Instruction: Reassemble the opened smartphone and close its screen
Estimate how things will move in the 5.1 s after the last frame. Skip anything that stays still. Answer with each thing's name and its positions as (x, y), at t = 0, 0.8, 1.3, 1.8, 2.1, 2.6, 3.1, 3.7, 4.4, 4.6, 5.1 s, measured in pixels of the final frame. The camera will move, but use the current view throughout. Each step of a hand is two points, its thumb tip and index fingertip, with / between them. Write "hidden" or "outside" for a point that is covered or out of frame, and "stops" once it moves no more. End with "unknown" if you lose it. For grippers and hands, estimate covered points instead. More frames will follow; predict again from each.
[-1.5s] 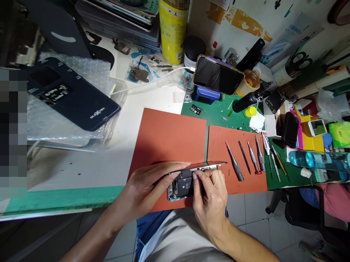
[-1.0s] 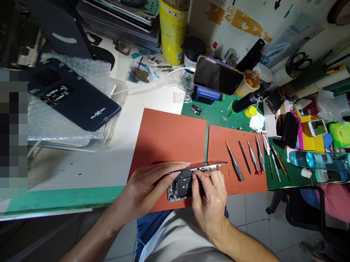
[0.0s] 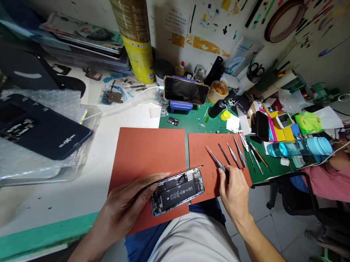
smartphone with hinged-open screen: (178, 191) (179, 192) (178, 192) (179, 191) (178, 191) (173, 195) (170, 197) stops
gray precision screwdriver: (218, 162) (242, 154) (234, 147) (233, 145) (241, 164) (205, 189) (197, 186) (196, 189) stops
left hand: (154, 187)/(166, 177) (155, 185)/(165, 176) (154, 187)/(167, 177) (156, 186)/(168, 177) (154, 186)/(170, 178) (153, 188)/(172, 185) (164, 192)/(169, 187) (164, 192)/(166, 194) (163, 191)/(167, 193) stops
right hand: (222, 171)/(222, 169) (254, 154)/(247, 155) (235, 147)/(244, 144) (232, 143)/(241, 141) (245, 162)/(254, 154) (213, 187)/(221, 175) (208, 184)/(215, 174) (204, 186)/(212, 177) stops

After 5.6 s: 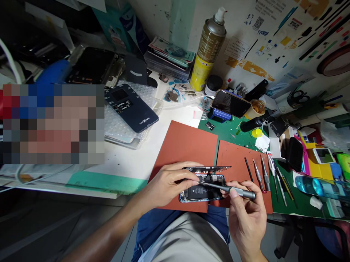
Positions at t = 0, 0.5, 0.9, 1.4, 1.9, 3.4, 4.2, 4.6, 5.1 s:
gray precision screwdriver: (227, 189) (240, 199) (230, 194) (227, 193) (227, 192) (223, 184) (218, 197) (217, 188) (217, 188)
left hand: (196, 180)/(201, 184) (187, 174)/(206, 174) stops
right hand: (235, 190)/(242, 185) (237, 204)/(259, 199) (224, 201)/(238, 194) (224, 200)/(235, 191) (223, 198)/(233, 190) (216, 183)/(215, 174) (214, 193)/(210, 195) (208, 181)/(208, 188) (209, 182)/(209, 189)

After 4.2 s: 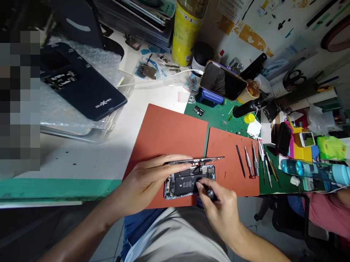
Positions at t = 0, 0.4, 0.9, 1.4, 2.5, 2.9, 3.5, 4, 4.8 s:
smartphone with hinged-open screen: (189, 180) (189, 180) (189, 180) (189, 180) (197, 179) (193, 182) (187, 184) stops
gray precision screwdriver: (208, 191) (207, 181) (207, 181) (206, 180) (253, 150) (257, 181) (219, 182) (220, 188) (220, 190)
left hand: (170, 169)/(194, 169) (170, 171)/(195, 169) (169, 171)/(193, 169) (170, 170)/(195, 168) (171, 171)/(191, 167) (176, 169)/(191, 168) (181, 175)/(186, 178) stops
right hand: (204, 188)/(199, 190) (197, 175)/(197, 182) (198, 175)/(198, 182) (197, 176)/(197, 183) (254, 146)/(263, 148) (261, 176)/(273, 171) (222, 181)/(233, 175) (220, 188)/(235, 181) (219, 191)/(236, 185)

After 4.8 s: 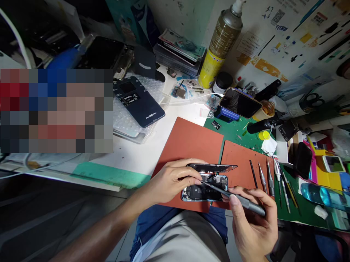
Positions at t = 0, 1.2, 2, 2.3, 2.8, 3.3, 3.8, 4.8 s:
gray precision screwdriver: (234, 197) (240, 204) (235, 201) (234, 200) (231, 197) (225, 192) (228, 196) (228, 196)
left hand: (199, 178)/(202, 183) (199, 178)/(203, 181) (191, 171)/(209, 175) stops
right hand: (232, 198)/(249, 194) (242, 203)/(263, 203) (228, 203)/(243, 197) (229, 202)/(243, 195) (227, 200)/(225, 192) (225, 197)/(220, 191) (226, 196)/(220, 194) (225, 194)/(221, 193)

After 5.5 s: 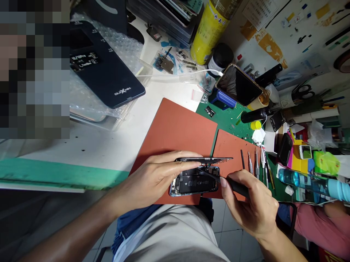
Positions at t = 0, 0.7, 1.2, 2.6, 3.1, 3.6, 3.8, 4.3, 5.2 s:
smartphone with hinged-open screen: (195, 180) (194, 180) (194, 180) (195, 180) (196, 189) (197, 187) (196, 182) (203, 180) (210, 182)
gray precision screwdriver: (231, 183) (231, 185) (231, 184) (227, 185) (228, 187) (226, 188) (242, 197) (262, 168) (262, 169)
left hand: (179, 167)/(204, 168) (180, 167)/(204, 167) (179, 167)/(204, 167) (181, 167)/(206, 167) (183, 168)/(205, 171) (181, 169)/(205, 171) (178, 166)/(202, 167) (175, 168)/(197, 164) (182, 168)/(202, 167)
right hand: (226, 180)/(228, 181) (226, 180)/(229, 183) (226, 180)/(227, 182) (221, 181)/(218, 182) (216, 185)/(215, 176) (215, 185)/(212, 181) (240, 196)/(237, 197) (267, 178)/(266, 177) (237, 160)/(226, 157)

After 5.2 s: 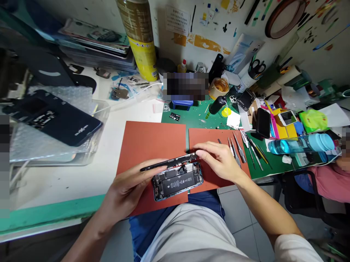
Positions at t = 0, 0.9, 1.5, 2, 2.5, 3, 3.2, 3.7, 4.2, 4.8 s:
smartphone with hinged-open screen: (178, 179) (177, 184) (177, 184) (179, 181) (179, 180) (179, 180) (178, 181) (178, 182) (177, 182) (179, 198)
left hand: (150, 175)/(167, 169) (149, 185)/(162, 172) (149, 192)/(167, 180) (145, 193)/(168, 181) (146, 191)/(169, 179) (152, 200)/(168, 188) (153, 201)/(168, 183) (156, 199)/(170, 181) (141, 208)/(140, 184) (142, 218)/(166, 194)
right hand: (199, 151)/(192, 152) (206, 165)/(198, 167) (208, 172)/(201, 171) (208, 175)/(201, 174) (208, 175)/(201, 174) (209, 180)/(200, 180) (208, 182)/(200, 181) (200, 188)/(194, 171) (191, 190)/(177, 170) (192, 204)/(183, 184)

